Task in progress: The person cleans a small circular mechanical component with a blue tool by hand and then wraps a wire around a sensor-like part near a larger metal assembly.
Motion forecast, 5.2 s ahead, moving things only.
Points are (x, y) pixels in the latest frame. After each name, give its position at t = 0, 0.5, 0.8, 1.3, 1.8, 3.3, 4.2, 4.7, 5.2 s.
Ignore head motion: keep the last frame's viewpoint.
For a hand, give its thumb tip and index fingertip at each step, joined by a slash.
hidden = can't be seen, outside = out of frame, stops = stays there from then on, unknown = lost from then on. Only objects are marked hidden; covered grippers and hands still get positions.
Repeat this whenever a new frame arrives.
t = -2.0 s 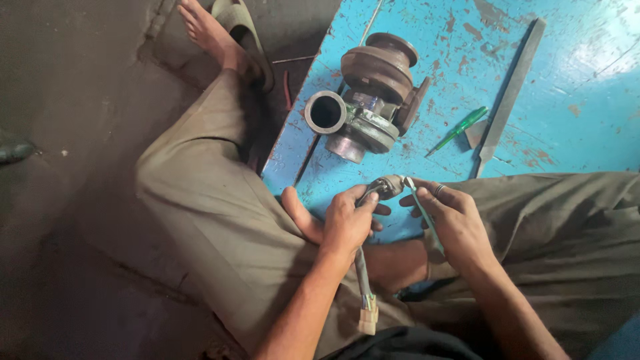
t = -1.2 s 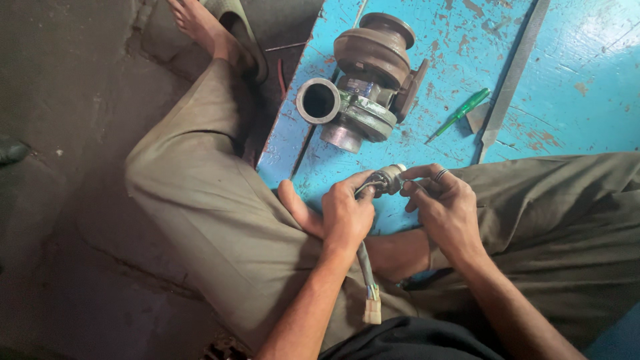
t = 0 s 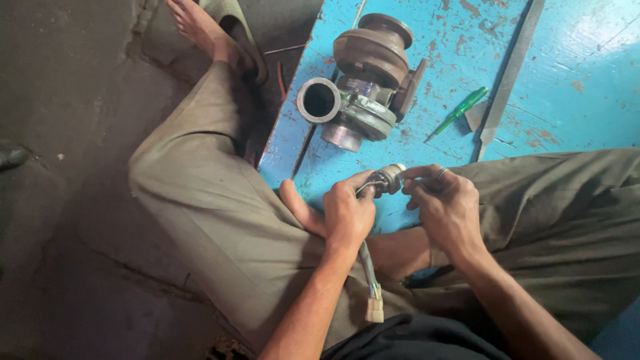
teal-handled blade tool: (422, 183) (422, 184) (423, 183) (422, 183) (422, 183) (420, 182) (420, 189) (418, 188) (519, 224)
right hand: (408, 185)/(404, 176) (407, 184)/(404, 175) (409, 183)/(407, 174) (408, 183)/(407, 174) (411, 182)/(407, 174) (412, 180)/(411, 172) (409, 184)/(409, 172) (407, 183)/(407, 172) (443, 192)/(437, 176)

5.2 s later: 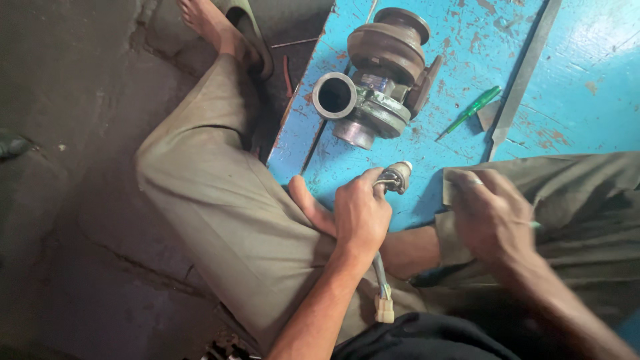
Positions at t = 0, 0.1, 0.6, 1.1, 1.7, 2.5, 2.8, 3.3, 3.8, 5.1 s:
metal ignition switch with cable and plugs: (396, 177) (396, 175) (396, 174) (390, 169) (405, 179) (454, 197) (456, 219) (451, 234) (451, 245) (443, 237)
teal-handled blade tool: (533, 225) (570, 222) outside hidden hidden (494, 238) (483, 250) (468, 267) (488, 260) (485, 263)
left hand: (381, 183)/(383, 168) (381, 181)/(383, 167) (383, 180)/(384, 173) (379, 178)/(376, 170) (406, 201)/(391, 171) (441, 192)/(451, 183) (443, 204)/(450, 205) (418, 214)/(442, 229) (416, 222)/(439, 230) (457, 255)/(443, 216)
right hand: (454, 191)/(449, 176) (482, 208)/(470, 186) (536, 263)/(522, 231) (504, 224)/(506, 208) (536, 234)/(533, 230) (496, 244)/(505, 210) (485, 253)/(490, 229) (472, 269)/(483, 251) (491, 266)/(500, 245) (491, 270)/(500, 252)

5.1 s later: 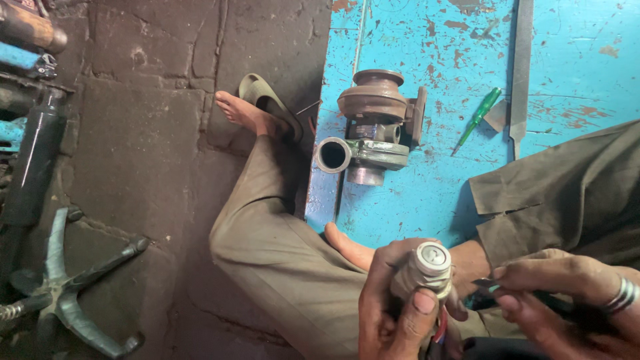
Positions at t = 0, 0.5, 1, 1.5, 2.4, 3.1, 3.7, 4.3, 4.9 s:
metal ignition switch with cable and plugs: (424, 277) (406, 271) (406, 274) (408, 275) (414, 290) (413, 297) stops
teal-handled blade tool: (497, 288) (505, 302) (478, 300) (476, 292) (509, 292) (518, 309) (467, 304) (456, 298) (460, 303)
left hand: (424, 298)/(433, 250) (387, 271)/(404, 240) (382, 278)/(400, 241) (379, 277)/(406, 241) (438, 308)/(418, 255) (449, 303)/(411, 264) (446, 307)/(409, 263) (442, 304)/(403, 260) (448, 305)/(409, 263)
right hand: (508, 294)/(509, 275) (478, 296)/(482, 277) (453, 297)/(461, 281) (454, 288)/(463, 272) (483, 287)/(480, 268) (489, 303)/(487, 284) (485, 314)/(477, 288) (484, 339)/(467, 292) (491, 328)/(474, 293)

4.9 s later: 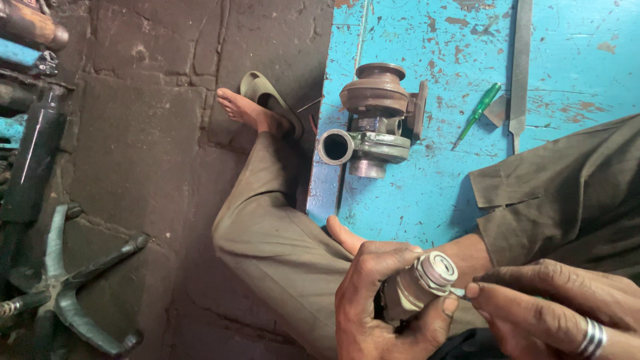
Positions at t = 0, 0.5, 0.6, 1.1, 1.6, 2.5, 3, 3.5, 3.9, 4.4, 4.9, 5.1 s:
metal ignition switch with cable and plugs: (415, 287) (415, 290) (416, 289) (414, 290) (426, 282) (424, 277) (431, 276) (431, 274) (434, 278) (394, 219) (473, 312) (441, 289)
teal-handled blade tool: (461, 293) (462, 286) (462, 293) (461, 289) (451, 283) hidden hidden (462, 294) (464, 300) hidden hidden hidden
left hand: (449, 295)/(411, 253) (449, 297)/(413, 258) (448, 296)/(412, 257) (453, 297)/(412, 254) (401, 265)/(420, 241) (383, 266)/(410, 225) (390, 268)/(411, 228) (395, 267)/(411, 231) (397, 260)/(405, 236) (354, 195)/(393, 194) (467, 283)/(502, 299) (418, 247)/(456, 252)
right hand: (491, 318)/(475, 282) (483, 314)/(468, 280) (486, 312)/(473, 280) (486, 305)/(473, 279) (468, 301)/(466, 280) (468, 289)/(461, 265) (470, 290)/(464, 267) (472, 288)/(466, 263) (474, 289)/(470, 266) (505, 281)/(502, 268) (516, 278)/(514, 269) (516, 274)/(514, 265)

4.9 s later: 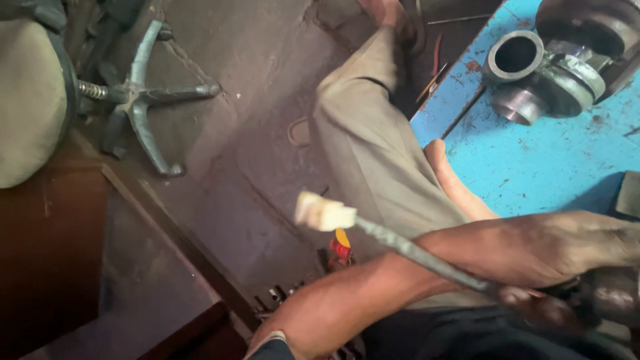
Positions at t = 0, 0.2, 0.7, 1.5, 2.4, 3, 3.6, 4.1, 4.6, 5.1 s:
metal ignition switch with cable and plugs: (605, 295) (582, 256) (530, 144) (596, 190) (610, 202) (629, 199) (626, 198) (615, 202) outside outside
left hand: (629, 262)/outside (596, 200)/(621, 229) (514, 131)/(531, 109) (591, 168)/(580, 170) (602, 196)/(586, 193) (621, 195)/(601, 193) (617, 196)/(595, 189) (599, 199)/(593, 193) (623, 191)/(631, 173) outside
right hand: (579, 300)/(580, 291) (587, 296)/(587, 287) outside outside outside outside outside outside outside outside

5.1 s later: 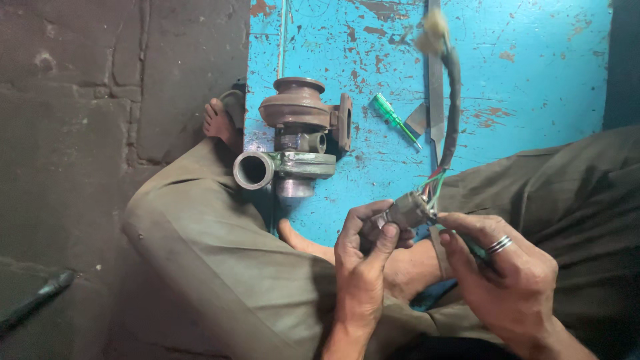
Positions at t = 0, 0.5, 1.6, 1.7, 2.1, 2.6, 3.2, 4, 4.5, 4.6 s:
teal-handled blade tool: (472, 247) (448, 232) (443, 232) (439, 234) (442, 234) (443, 234) (447, 232) stops
right hand: (444, 235)/(445, 217) (429, 220)/(428, 202) (420, 219)/(422, 204) (420, 220)/(422, 204) (421, 219)/(422, 202) (420, 220)/(422, 204) (424, 218)/(426, 204) (425, 215)/(426, 200) stops

